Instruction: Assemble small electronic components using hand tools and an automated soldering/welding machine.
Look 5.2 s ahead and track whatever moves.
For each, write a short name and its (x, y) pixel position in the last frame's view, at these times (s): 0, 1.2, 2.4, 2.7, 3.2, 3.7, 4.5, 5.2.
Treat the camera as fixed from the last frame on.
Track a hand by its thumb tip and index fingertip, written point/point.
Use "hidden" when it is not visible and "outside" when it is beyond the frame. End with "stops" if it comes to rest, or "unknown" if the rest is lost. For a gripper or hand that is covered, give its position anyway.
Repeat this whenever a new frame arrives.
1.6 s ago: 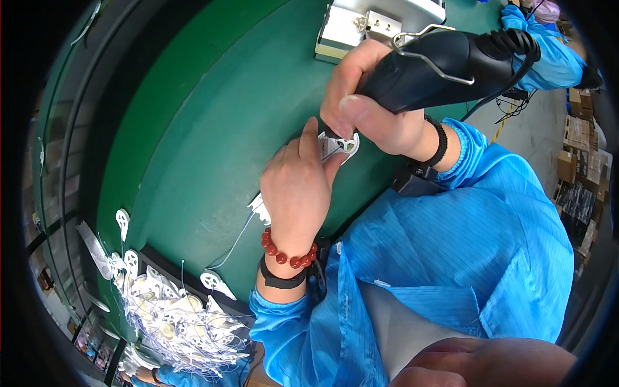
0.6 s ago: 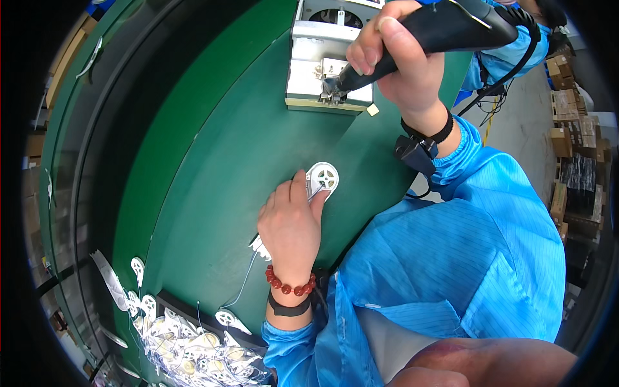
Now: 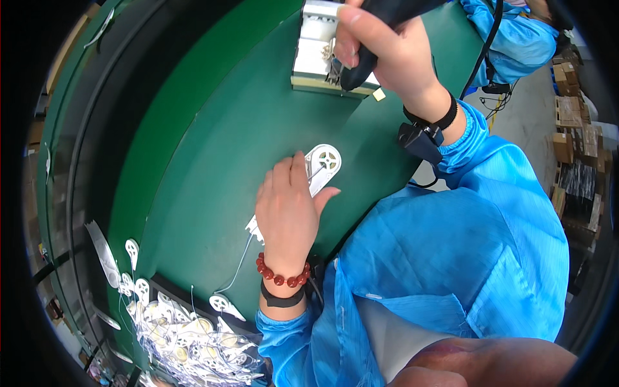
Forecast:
black electric screwdriver: (382, 19) (406, 125) (431, 14) (426, 13) (428, 12) (397, 36) (379, 89) (391, 96)
curved white plastic housing with wire: (309, 179) (279, 195) (316, 144) (313, 147) (314, 148) (304, 160) (293, 177) (291, 180)
left hand: (331, 187)/(302, 158) (319, 190)/(293, 162) (321, 184)/(305, 162) (319, 184)/(304, 172) (316, 187)/(304, 180) (322, 178)/(304, 180) (322, 183)/(304, 181) (316, 183)/(299, 177)
right hand: (348, 18)/(356, 22) (336, 171)/(339, 159) (388, 5)/(390, 20) (384, 5)/(383, 22) (375, 4)/(380, 18) (344, 41)/(352, 48) (317, 127)/(320, 120) (315, 140)/(323, 132)

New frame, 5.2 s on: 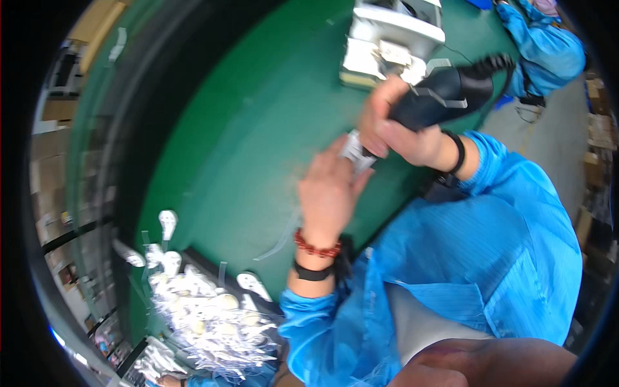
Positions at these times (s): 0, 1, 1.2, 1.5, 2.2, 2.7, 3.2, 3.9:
black electric screwdriver: (435, 99) (324, 150) (330, 143) (330, 141) (320, 133) stops
curved white plastic housing with wire: (356, 155) (212, 77) (228, 70) (247, 30) stops
left hand: (362, 173)/(347, 167) (229, 99)/(215, 83) (228, 109)/(209, 93) (304, 143)/(306, 133) (305, 143)/(307, 132) (308, 143)/(302, 129) (309, 143)/(301, 128) (309, 149)/(300, 133)
right hand: (370, 130)/(376, 124) (319, 169)/(325, 169) (307, 158)/(310, 161) (307, 150)/(313, 159) (300, 133)/(304, 142) (298, 131)/(300, 137) (300, 131)/(300, 137) (301, 139)/(298, 142)

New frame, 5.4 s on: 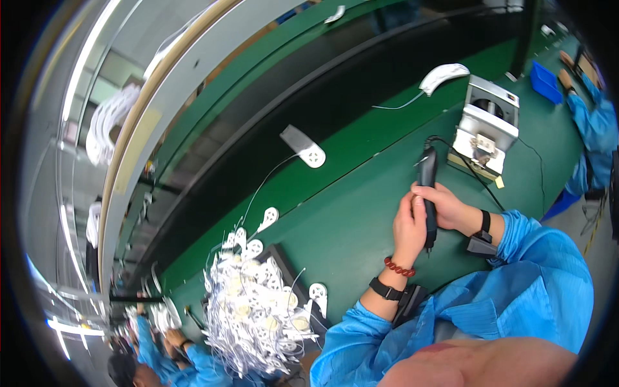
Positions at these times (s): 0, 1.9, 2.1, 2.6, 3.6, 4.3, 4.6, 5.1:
black electric screwdriver: (427, 193) (405, 203) (405, 203) (420, 192) (520, 120) (512, 111) (500, 111) (494, 168)
curved white plastic housing with wire: (304, 146) (346, 119) (378, 116) (423, 182) (455, 228) (455, 227) (453, 226) (445, 223)
left hand: (417, 199)/(414, 190) (326, 126)/(328, 114) (349, 118)/(346, 113) (372, 209)/(366, 190) (441, 254)/(439, 233) (441, 254)/(437, 233) (441, 253)/(435, 234) (443, 249)/(431, 240)
right hand: (414, 188)/(413, 192) (388, 192)/(391, 207) (389, 190)/(392, 205) (404, 189)/(408, 203) (503, 104)/(504, 118) (488, 107)/(489, 120) (480, 108)/(482, 120) (458, 182)/(460, 178)

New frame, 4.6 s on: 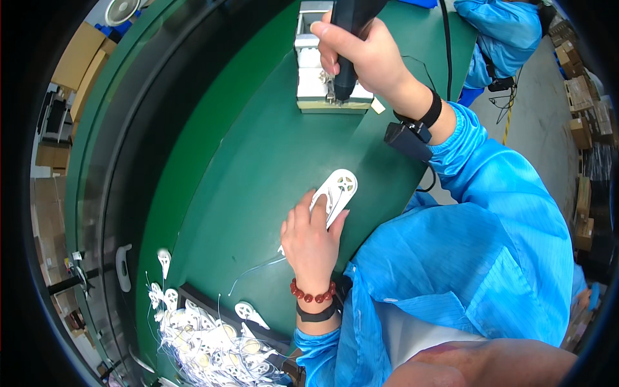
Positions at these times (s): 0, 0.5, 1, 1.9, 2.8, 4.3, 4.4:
black electric screwdriver: (350, 24) (360, 100) (347, 97) (396, 34) (370, 22) (369, 146) (367, 146)
left hand: (341, 213)/(323, 198) (341, 209)/(323, 206) (341, 208)/(323, 204) (340, 207)/(321, 204) (340, 205)/(321, 202) (338, 213)/(319, 211) (339, 213)/(320, 211)
right hand: (318, 31)/(326, 45) (312, 140)/(314, 132) (306, 136)/(309, 130) (359, 32)/(358, 33) (340, 11)/(346, 28) (317, 193)/(316, 177) (315, 196)/(314, 179)

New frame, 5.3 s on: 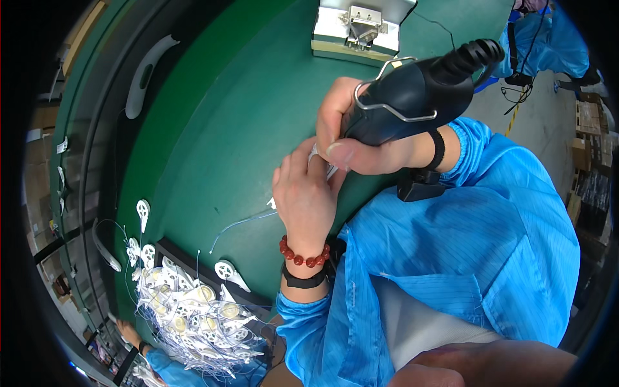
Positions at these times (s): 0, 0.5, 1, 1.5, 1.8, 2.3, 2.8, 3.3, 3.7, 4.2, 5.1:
black electric screwdriver: (411, 99) outside outside outside (416, 19) (443, 80) (431, 82) (425, 91) (368, 55) (343, 72) (339, 105)
curved white plastic housing with wire: (317, 162) (328, 160) (327, 155) (327, 156) (326, 155) (324, 154) (323, 155) (318, 148) (317, 154) (191, 9) outside
curved white plastic housing with wire: (105, 250) (105, 250) (105, 250) (105, 250) (105, 250) (105, 250) (105, 250) (105, 250) (105, 250) (105, 250) (125, 141)
left hand: (338, 166)/(323, 154) (341, 171)/(324, 164) (342, 170)/(326, 161) (342, 170)/(325, 161) (341, 169)/(325, 160) (340, 169)/(323, 162) (338, 170)/(321, 162) (335, 166)/(318, 159) (308, 186)/(288, 169) (201, 63)/(188, 54) (142, 161)/(132, 172)
right hand: (329, 155)/(331, 131) outside outside outside (379, 10)/(385, 24) (378, 115)/(376, 102) (365, 120)/(368, 109) (357, 129)/(361, 117) (315, 86)/(324, 75) (299, 98)/(304, 78) (304, 128)/(302, 100)

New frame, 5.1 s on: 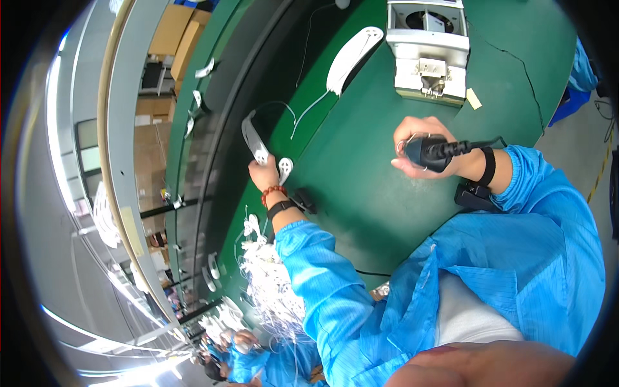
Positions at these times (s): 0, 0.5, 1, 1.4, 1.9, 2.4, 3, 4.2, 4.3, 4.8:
black electric screwdriver: (427, 152) (438, 143) (444, 140) (443, 134) (446, 137) (451, 141) (456, 140) (449, 131) (453, 133) (449, 122)
curved white plastic housing with wire: (253, 138) (302, 157) (340, 233) (349, 183) (352, 179) stops
small white teardrop plastic piece with wire: (284, 169) (284, 169) (284, 169) (284, 169) (285, 170) (238, 241) hidden hidden hidden hidden
small white teardrop plastic piece with wire: (253, 223) (253, 223) (253, 223) (253, 223) (253, 223) (253, 223) (255, 224) hidden hidden (239, 243)
left hand: (269, 154)/(259, 160) (301, 208)/(287, 193) (302, 210)/(324, 185) (342, 140)/(344, 134) (283, 177)/(274, 178) (236, 256)/(237, 255) (251, 220)/(242, 225) (251, 218)/(241, 223) (254, 216)/(243, 219) (235, 243)/(232, 241)
right hand: (398, 168)/(398, 146) (398, 162)/(406, 151) (403, 160)/(402, 145) (405, 154)/(407, 141) (405, 153)/(408, 141) (410, 158)/(411, 144) (417, 156)/(419, 140) (412, 152)/(414, 136) (414, 152)/(417, 137) (411, 146)/(414, 132)

